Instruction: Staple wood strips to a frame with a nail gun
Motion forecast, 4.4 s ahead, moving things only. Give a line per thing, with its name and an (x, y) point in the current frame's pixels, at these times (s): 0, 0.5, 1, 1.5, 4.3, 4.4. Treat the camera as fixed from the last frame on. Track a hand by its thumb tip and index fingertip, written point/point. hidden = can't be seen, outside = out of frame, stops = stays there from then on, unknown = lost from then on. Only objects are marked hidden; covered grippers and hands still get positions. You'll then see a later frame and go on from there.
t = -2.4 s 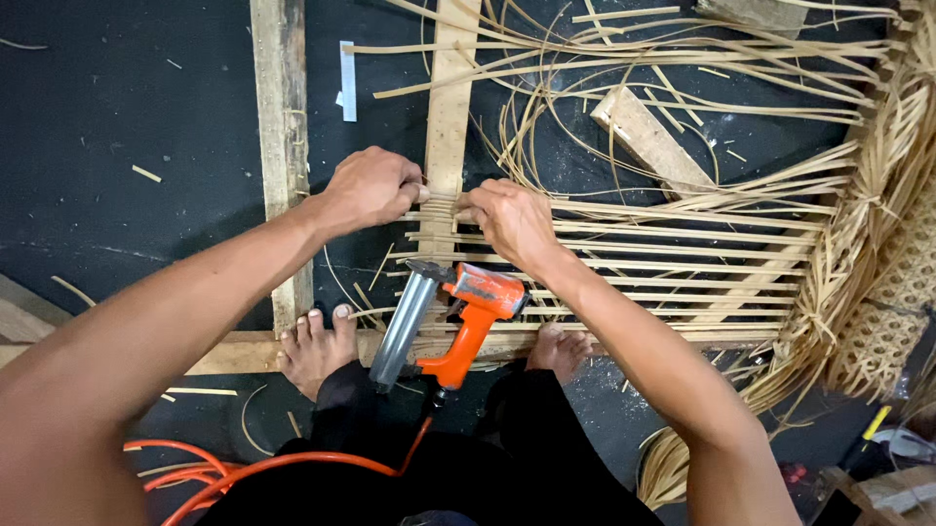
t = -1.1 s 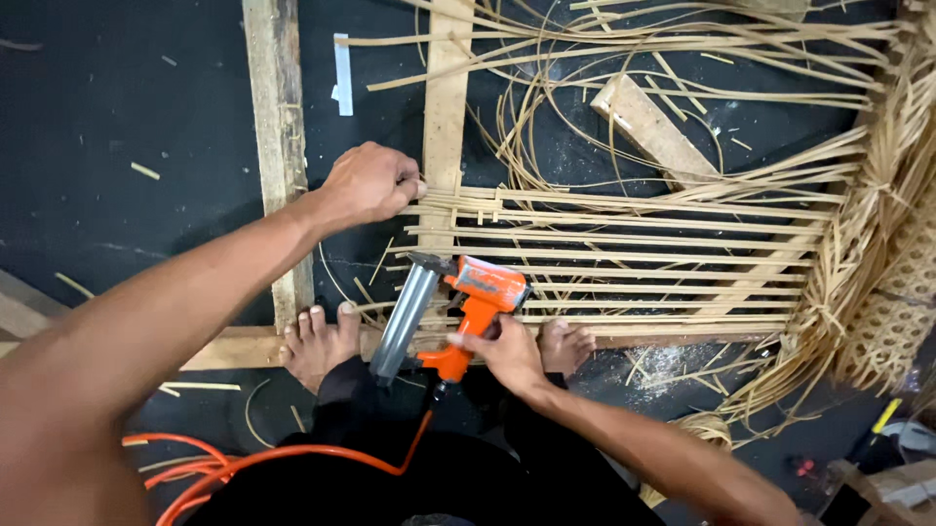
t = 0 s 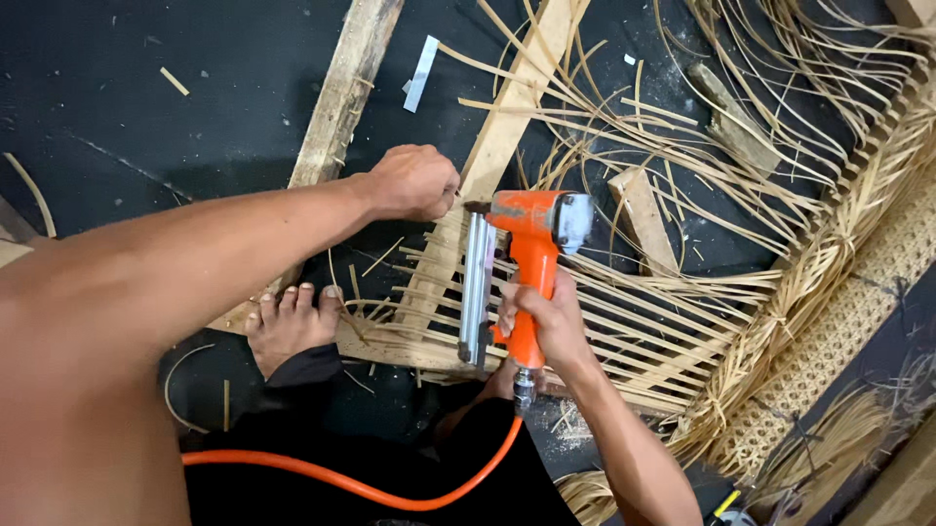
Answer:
orange pneumatic nail gun: (524, 256) (518, 254) (509, 262) (524, 251) (439, 305) (439, 305)
thin rattan strip: hidden hidden hidden hidden (648, 266) (666, 279)
right hand: (508, 293)/(510, 298) (504, 298)/(502, 295) (495, 306)/(495, 306) (509, 292)/(511, 295) (732, 317)/(734, 316) (702, 316)/(701, 309)

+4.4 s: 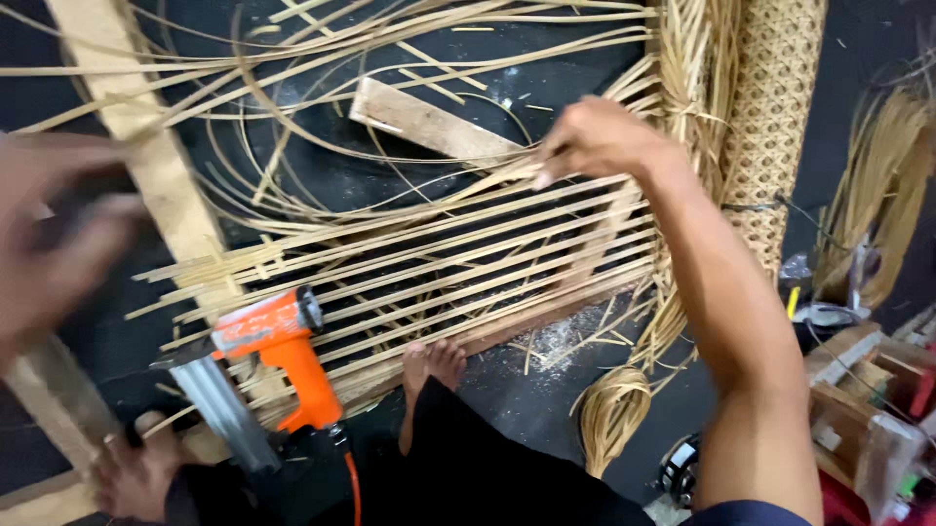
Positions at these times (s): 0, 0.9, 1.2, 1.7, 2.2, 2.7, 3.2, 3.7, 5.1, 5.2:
thin rattan strip: (475, 172) (478, 197) (470, 195) (476, 172) (390, 186) (379, 178) (373, 185) (378, 190) stops
small woven rattan spacer: (246, 267) (246, 267) (246, 267) (246, 267) (246, 267) (233, 262) (220, 246) (214, 236) stops
left hand: (135, 199)/(131, 152) (329, 251)/(336, 248) (324, 254)/(323, 263) (284, 217)/(299, 224) (149, 251)/(174, 256) (155, 215)/(173, 230) (137, 216)/(136, 239) (135, 228)/(131, 255) (134, 243)/(119, 262) (131, 241)/(118, 263)
right hand: (538, 186)/(537, 177) (649, 154)/(629, 150) (621, 140)/(615, 133) (329, 206)/(338, 212) (241, 222)/(250, 221) (231, 269)/(235, 266) (223, 248)/(211, 233) (214, 246)/(218, 244) (198, 238)/(202, 234) (189, 244)/(199, 239)

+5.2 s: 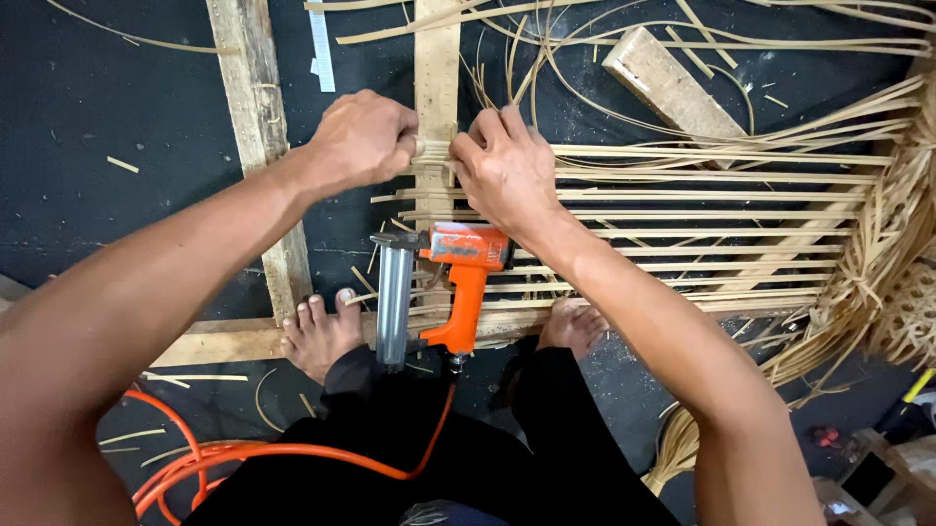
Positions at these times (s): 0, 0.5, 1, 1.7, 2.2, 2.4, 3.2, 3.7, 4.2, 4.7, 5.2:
orange pneumatic nail gun: (456, 278) (460, 277) (519, 256) (501, 183) (500, 181) (502, 181) (496, 185) (494, 173) (484, 179) (482, 182) (459, 266)
thin rattan strip: (651, 152) (645, 151) (644, 153) (646, 153) (648, 152) (653, 151) (654, 154) (661, 146) (653, 153) (653, 154) (633, 162)
small woven rattan spacer: (439, 155) (467, 159) stops
left hand: (402, 140)/(387, 156) (401, 141)/(399, 156) (414, 135)/(401, 154) (410, 133)/(399, 154) (417, 133)/(408, 153) (419, 134)/(407, 149) (421, 135)/(414, 147) (398, 137)/(405, 152) (402, 136)/(407, 151) (412, 142)/(409, 154) (369, 92)/(342, 107)
right hand: (450, 156)/(466, 154) (453, 307)/(493, 304) (502, 292)/(510, 272) (490, 242)/(488, 239) (490, 239)/(488, 240) (492, 237)/(490, 239) (493, 236)/(486, 239) (490, 223)/(490, 238) (487, 234)/(485, 254) (480, 234)/(478, 236) (461, 309)/(452, 281)

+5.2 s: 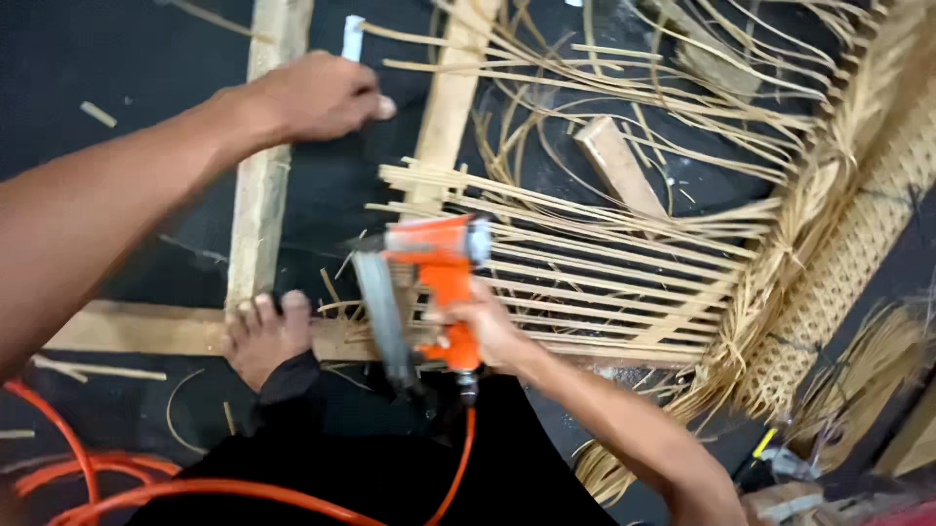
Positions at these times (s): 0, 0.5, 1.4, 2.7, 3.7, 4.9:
orange pneumatic nail gun: (436, 278) (400, 273) stops
thin rattan strip: hidden hidden (616, 221) (723, 210) (665, 222) (651, 192)
left hand: (389, 106)/(356, 113) (427, 178)/(409, 176) (521, 190)/(522, 172) (714, 242)/(721, 199) (608, 210)/(589, 218) (458, 130)/(452, 139)
right hand: (433, 317)/(426, 291) (476, 311)/(462, 307) (776, 255)/(777, 246) (762, 233)/(758, 223) (522, 197)/(529, 187) (462, 255)/(471, 262)

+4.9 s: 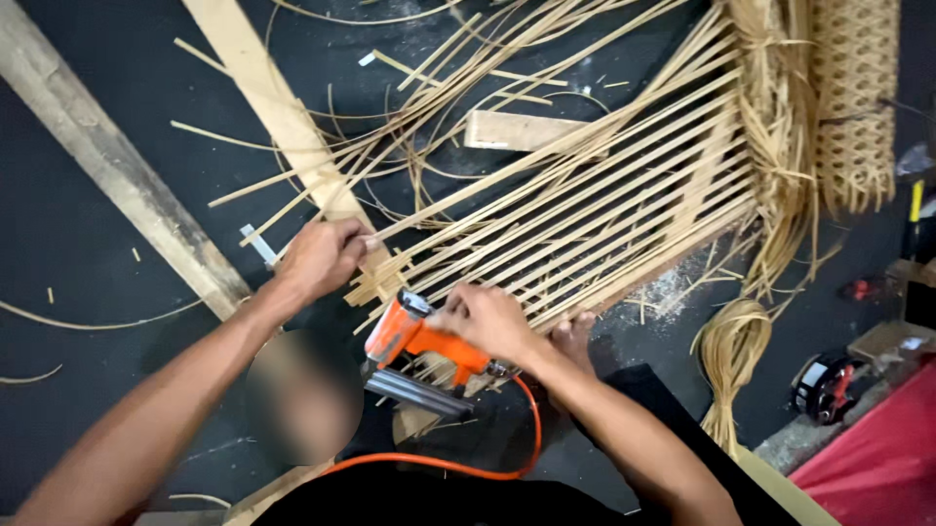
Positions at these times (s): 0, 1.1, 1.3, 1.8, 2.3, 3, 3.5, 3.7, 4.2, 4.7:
orange pneumatic nail gun: (417, 348) (417, 348) (417, 348) (417, 348) (417, 348) (429, 346) (434, 286) (423, 285) stops
small woven rattan spacer: (383, 278) (381, 259) (377, 260) (381, 261) (381, 259) (407, 256) stops
left hand: (365, 242)/(369, 247) (350, 258)/(346, 267) (349, 260)/(344, 270) (351, 264)/(347, 275) (351, 264)/(343, 276) (349, 261)/(344, 274) stops
right hand: (434, 327)/(450, 317) (397, 258)/(400, 246) (394, 259)/(399, 246) (399, 259)/(401, 244) (400, 254)/(399, 240) (445, 372)/(436, 332) (432, 323)/(436, 330) (422, 324)/(426, 331) (428, 320)/(430, 326) (415, 319)/(420, 321)

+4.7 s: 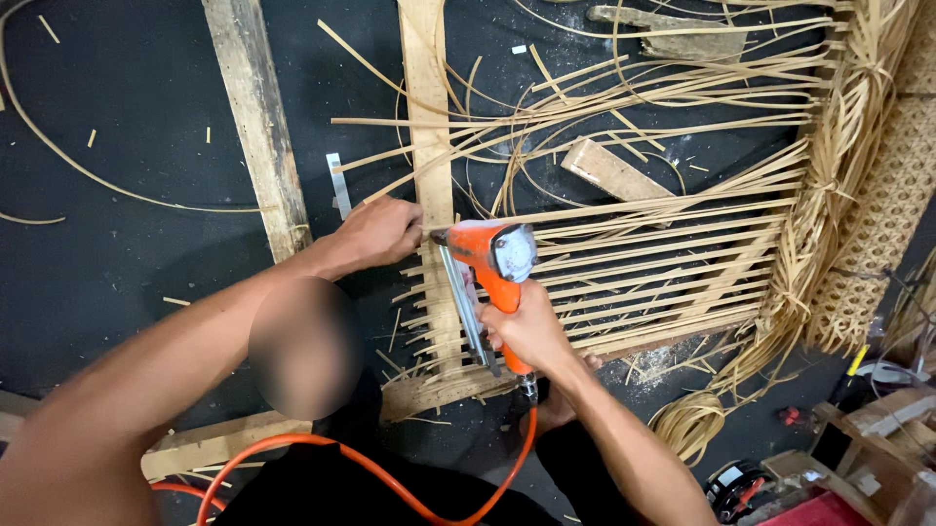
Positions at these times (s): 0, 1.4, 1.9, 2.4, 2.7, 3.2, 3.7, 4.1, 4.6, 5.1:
orange pneumatic nail gun: (493, 281) (484, 297) (434, 291) (407, 298) stops
thin rattan strip: (611, 207) (606, 210) (587, 214) (587, 214) (587, 214) (587, 214) hidden hidden hidden hidden
thin rattan strip: hidden hidden hidden hidden (636, 205) (662, 209) (727, 210) (686, 203) (632, 188) (628, 188)
small woven rattan spacer: (474, 247) (474, 247) (474, 247) (474, 247) (474, 247) (474, 247) (474, 247) (467, 248) (458, 250) (452, 216)
left hand: (421, 225)/(408, 241) (417, 232)/(408, 240) (359, 189)/(340, 196) (341, 184)/(328, 196) (401, 205)/(381, 214) (529, 223)/(508, 210) (638, 221)/(629, 224) (556, 216)/(551, 221) (424, 210)/(428, 216) (413, 209)/(413, 218)
right hand: (483, 313)/(486, 317) (466, 335)/(475, 328) (440, 317)/(450, 309) (808, 224)/(797, 216) (811, 188)/(809, 184) (821, 190)/(807, 188) (592, 219)/(592, 215) (481, 227)/(484, 219) (463, 259)/(477, 252) (469, 217)/(474, 215)

